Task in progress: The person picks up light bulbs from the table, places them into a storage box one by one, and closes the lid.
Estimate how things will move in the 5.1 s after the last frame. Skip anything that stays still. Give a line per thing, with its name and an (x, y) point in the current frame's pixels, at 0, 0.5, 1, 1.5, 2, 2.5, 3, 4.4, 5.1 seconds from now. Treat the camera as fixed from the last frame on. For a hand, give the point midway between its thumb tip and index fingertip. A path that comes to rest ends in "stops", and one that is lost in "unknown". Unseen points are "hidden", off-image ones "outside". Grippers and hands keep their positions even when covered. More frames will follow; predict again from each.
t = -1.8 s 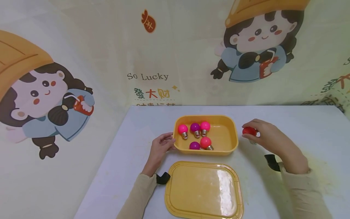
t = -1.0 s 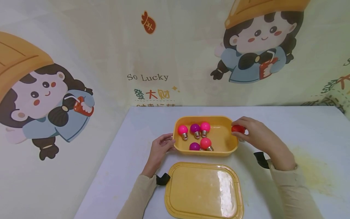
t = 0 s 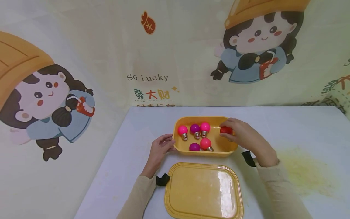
red light bulb: (226, 131) (222, 134) (219, 134) (218, 135) (218, 135) (220, 135) (224, 134) stops
left hand: (174, 139) (174, 139) (174, 139) (174, 139) (174, 139) (174, 139) (173, 139) (169, 154) (170, 161)
right hand: (221, 134) (217, 136) (215, 137) (215, 138) (215, 137) (215, 137) (217, 137) (236, 157) (234, 168)

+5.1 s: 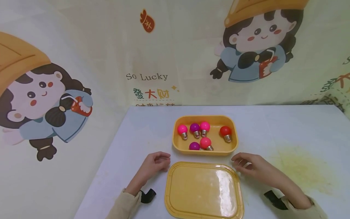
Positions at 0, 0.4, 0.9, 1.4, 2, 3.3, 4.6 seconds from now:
yellow plastic box lid: (203, 190) (203, 190) (203, 190) (204, 190) (205, 190) (207, 183) (207, 161)
left hand: (170, 161) (173, 165) (173, 168) (172, 169) (173, 168) (171, 161) (171, 146)
right hand: (234, 167) (230, 170) (229, 171) (229, 171) (232, 170) (233, 161) (240, 148)

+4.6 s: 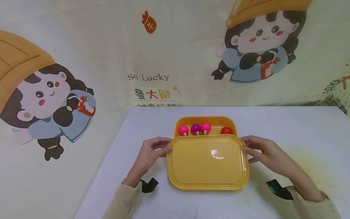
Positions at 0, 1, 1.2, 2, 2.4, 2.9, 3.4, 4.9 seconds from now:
yellow plastic box lid: (208, 162) (209, 145) (208, 141) (206, 129) (205, 125) (206, 122) stops
left hand: (172, 147) (173, 138) (172, 134) (169, 123) stops
right hand: (241, 149) (245, 137) (245, 133) (243, 122) (244, 120) stops

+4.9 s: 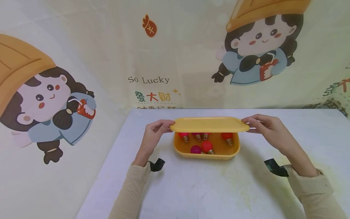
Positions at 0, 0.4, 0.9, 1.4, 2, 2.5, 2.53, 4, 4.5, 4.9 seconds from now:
yellow plastic box lid: (209, 125) (209, 126) (210, 125) (209, 124) (209, 123) (208, 126) (208, 126) (207, 133) stops
left hand: (171, 123) (173, 125) (174, 127) (173, 125) (174, 125) (174, 127) (174, 127) (174, 133) stops
right hand: (246, 122) (245, 124) (246, 125) (245, 121) (244, 120) (243, 123) (243, 124) (241, 131) stops

